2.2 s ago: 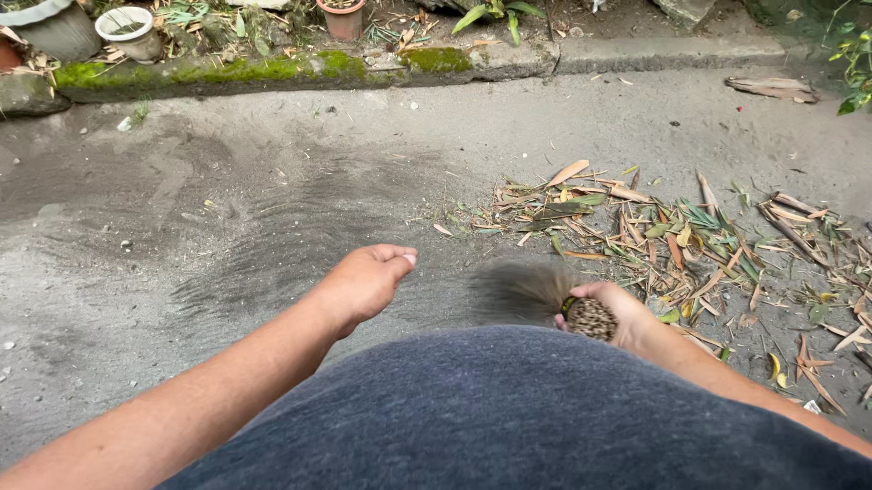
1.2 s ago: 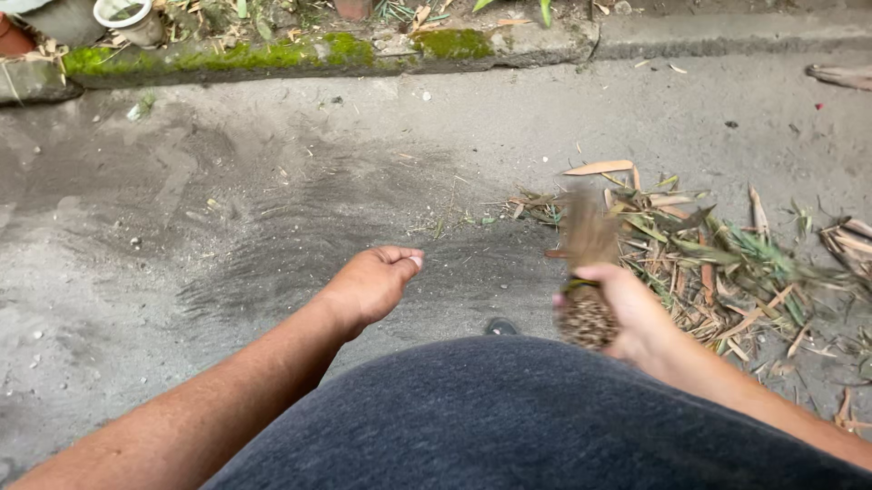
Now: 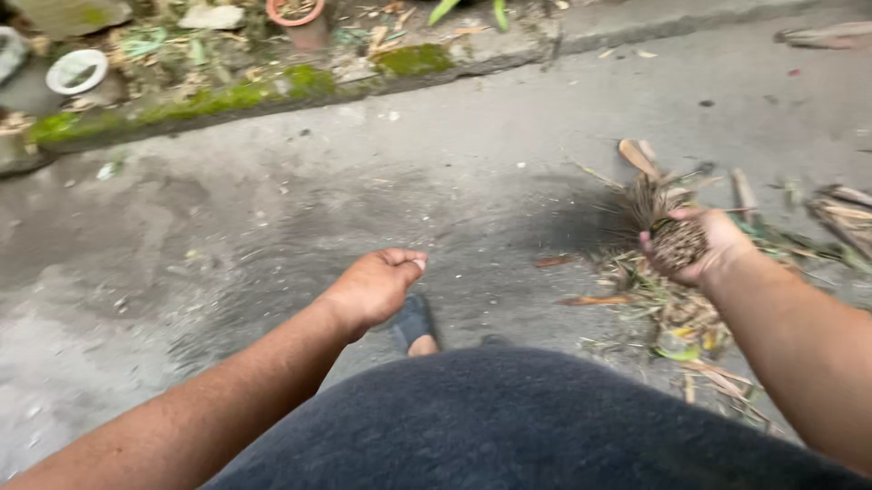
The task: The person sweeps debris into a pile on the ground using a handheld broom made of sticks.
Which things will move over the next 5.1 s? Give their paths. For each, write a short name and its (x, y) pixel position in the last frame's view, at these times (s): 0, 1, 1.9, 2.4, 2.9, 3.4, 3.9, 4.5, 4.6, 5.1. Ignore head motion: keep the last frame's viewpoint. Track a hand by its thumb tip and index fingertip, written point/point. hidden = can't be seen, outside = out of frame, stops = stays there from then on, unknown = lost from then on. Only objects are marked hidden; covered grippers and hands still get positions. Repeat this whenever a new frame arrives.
stick broom with black and yellow band: (659, 226) (669, 345) (547, 205) (456, 178) (570, 92) (836, 76) (754, 0) outside outside outside
pile of dry leaves and twigs: (702, 279) (798, 256) (681, 180) (771, 247) (771, 247) (838, 246) (866, 211) outside stops
left hand: (419, 267)/(424, 264) (518, 225)/(523, 228) (364, 159)/(376, 165) (426, 101)/(437, 110) (551, 23)/(553, 39) outside outside outside outside outside
right hand: (668, 213)/(660, 218) (705, 362)/(697, 376) (552, 202)/(556, 212) (496, 177)/(489, 190) (601, 98)/(584, 108) (844, 69)/(829, 86) outside/(760, 12) outside outside outside

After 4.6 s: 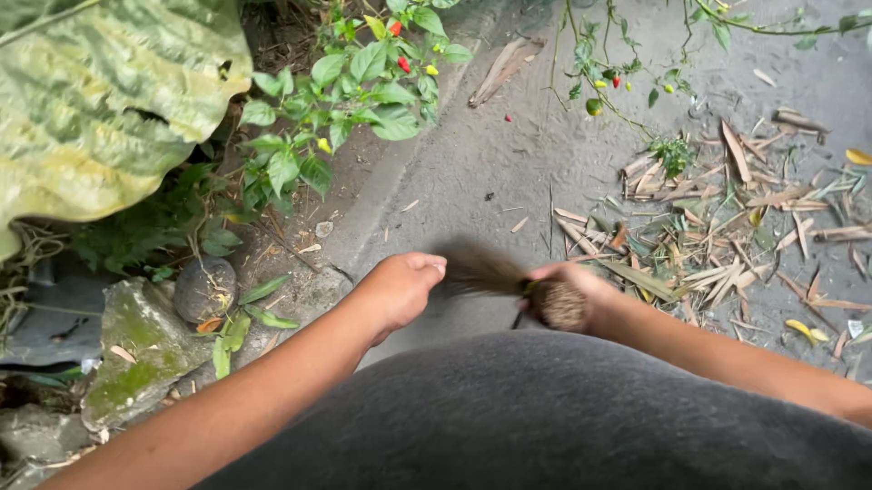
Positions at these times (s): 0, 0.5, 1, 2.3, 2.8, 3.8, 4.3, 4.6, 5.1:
stick broom with black and yellow band: (518, 284) (479, 199) (492, 173) (671, 206) (660, 326) (704, 414) (860, 295) (796, 400) outside
pile of dry leaves and twigs: (708, 231) (708, 231) (708, 231) (708, 231) (708, 231) (708, 231) outside outside outside
left hand: (439, 270)/(446, 268) (443, 199)/(444, 199) (454, 195)/(455, 199) (684, 83)/(685, 97) (728, 128)/(727, 150) (828, 214)/(815, 233) outside/(869, 263) outside outside
right hand: (535, 278)/(530, 287) (493, 192)/(483, 204) (495, 167)/(489, 177) (705, 224)/(691, 231) (624, 351)/(618, 350) (698, 409)/(681, 406) (851, 326)/(817, 314) (794, 401)/(776, 401) outside

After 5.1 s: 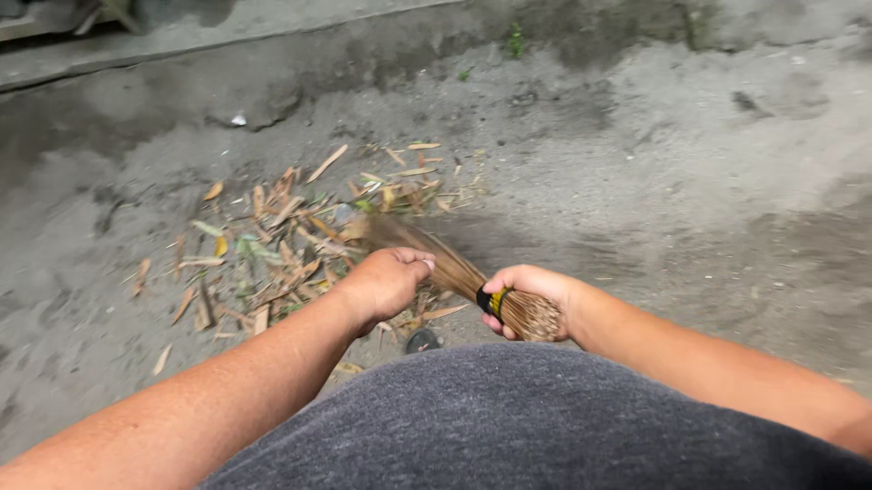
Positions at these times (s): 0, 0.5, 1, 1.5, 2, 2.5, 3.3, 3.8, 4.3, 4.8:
stick broom with black and yellow band: (470, 286) (479, 277) (449, 244) (609, 197) (610, 179) (619, 152) (552, 74) (470, 81) (440, 121) (451, 99)
pile of dry leaves and twigs: (293, 252) (289, 213) (282, 197) (282, 197) (402, 132) (492, 15) (492, 15) (424, 100) (395, 146) (373, 166)
left hand: (431, 267)/(438, 264) (469, 226)/(475, 228) (433, 197)/(436, 198) (472, 169)/(478, 173) (580, 132)/(578, 142) (587, 114)/(575, 131) (552, 66)/(544, 85) (470, 84)/(455, 104) (429, 125)/(418, 140) (441, 102)/(433, 116)
right hand: (487, 289)/(484, 301) (536, 292)/(524, 296) (507, 257)/(496, 265) (623, 193)/(617, 208) (638, 175)/(623, 193) (606, 148)/(600, 162) (637, 75)/(624, 96) (626, 77)/(609, 93) (591, 91)/(578, 106) (565, 80)/(553, 95)

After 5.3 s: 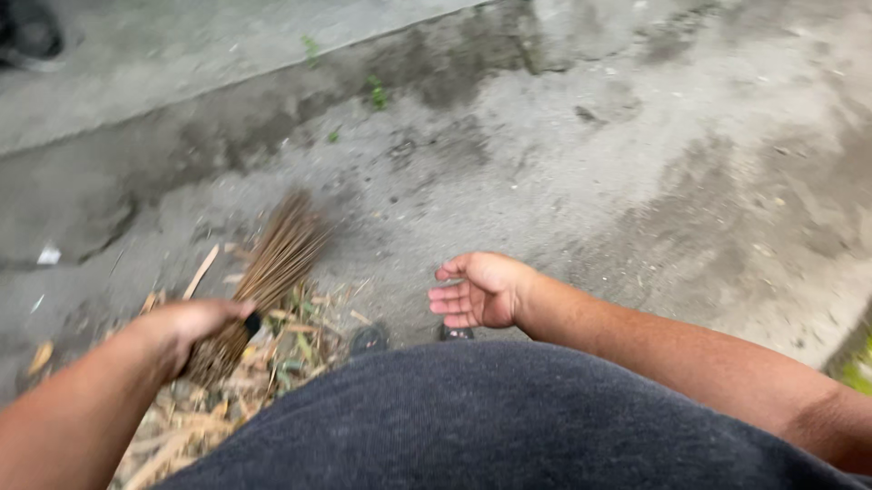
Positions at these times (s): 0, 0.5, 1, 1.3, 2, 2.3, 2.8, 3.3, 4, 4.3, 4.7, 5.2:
stick broom with black and yellow band: (263, 293) (222, 404) (346, 276) (456, 223) (278, 224) (328, 164) (241, 179) (145, 218) (1, 151) (4, 98) outside (161, 135)
pile of dry leaves and twigs: (225, 381) (200, 419) (165, 398) (165, 398) (165, 398) (165, 398) (165, 398) (121, 402) (66, 366) (44, 343) (102, 304) (98, 226)
left hand: (251, 307)/(246, 323) (205, 429)/(216, 456) (329, 277)/(346, 305) (371, 257)/(359, 278) (163, 225)/(177, 241) (93, 269)/(112, 281) (56, 250)/(81, 261) (3, 292)/(31, 299) outside/(2, 246) outside (65, 249)/(89, 250) (217, 168)/(228, 170)
right hand: (447, 265)/(436, 278) (403, 285)/(394, 300) (364, 273)/(353, 314) (456, 225)/(452, 236) (304, 227)/(314, 239) (314, 179)/(327, 185) (273, 174)/(287, 187) (164, 209)/(185, 220) (6, 129)/(34, 141) (8, 99)/(34, 103) outside/(20, 103) (109, 109)/(125, 110)

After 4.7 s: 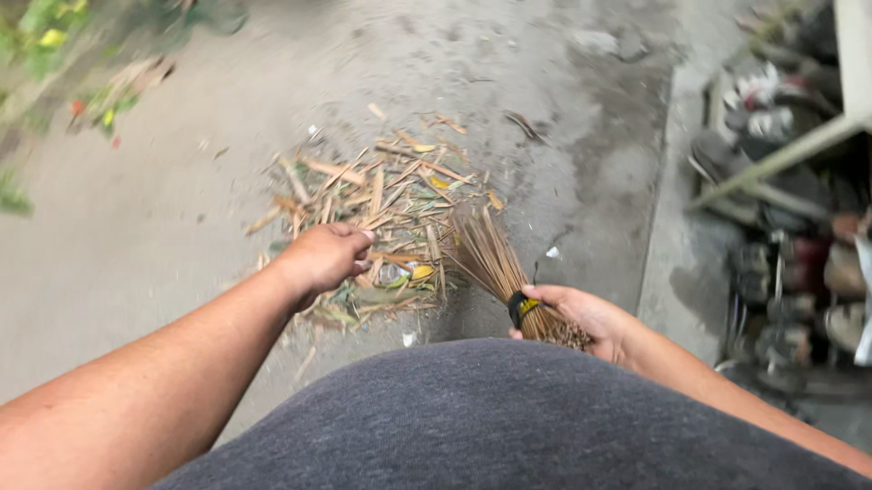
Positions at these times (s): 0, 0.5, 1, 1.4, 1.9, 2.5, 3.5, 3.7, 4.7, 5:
stick broom with black and yellow band: (504, 283) (444, 381) (579, 228) (594, 306) (593, 339) (480, 343) (403, 335) (434, 264) (230, 445) (270, 302)
pile of dry leaves and twigs: (375, 231) (376, 268) (420, 199) (412, 196) (412, 196) (412, 196) (412, 196) (397, 196) (311, 263) (297, 222)
left hand: (371, 236)/(372, 249) (347, 389)/(353, 397) (469, 287)/(468, 298) (535, 244)/(526, 256) (501, 265)/(496, 280) (429, 329)/(431, 336) (362, 420)/(369, 418) (314, 472)/(322, 463) outside/(164, 487) (134, 483)/(152, 478)
right hand: (526, 290)/(518, 311) (493, 367)/(491, 378) (594, 253)/(583, 250) (613, 317)/(596, 301) (620, 324)/(621, 339) (525, 325)/(517, 335) (407, 318)/(412, 322) (435, 247)/(436, 252) (227, 433)/(244, 440) (281, 273)/(288, 272)

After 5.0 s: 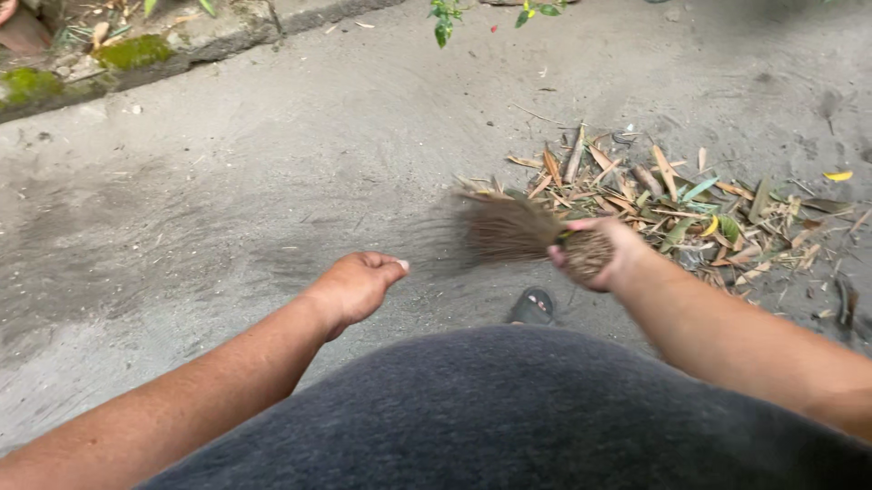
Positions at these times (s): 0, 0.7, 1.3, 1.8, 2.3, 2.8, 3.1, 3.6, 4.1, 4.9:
stick broom with black and yellow band: (538, 238) (558, 184) (687, 154) (727, 130) (651, 57) outside (675, 6) outside outside outside
pile of dry leaves and twigs: (661, 218) (751, 135) (854, 81) outside (761, 208) (761, 208) (761, 208) (761, 208) outside outside
left hand: (407, 265)/(403, 269) (486, 179)/(478, 190) (579, 116)/(560, 132) (621, 85)/(604, 102) (597, 32)/(584, 54) outside/(615, 3) outside outside outside outside
right hand: (570, 229)/(569, 231) (560, 174)/(552, 189) (691, 148)/(672, 166) (731, 126)/(715, 142) (682, 48)/(676, 63) outside/(682, 18) outside/(685, 18) outside outside outside

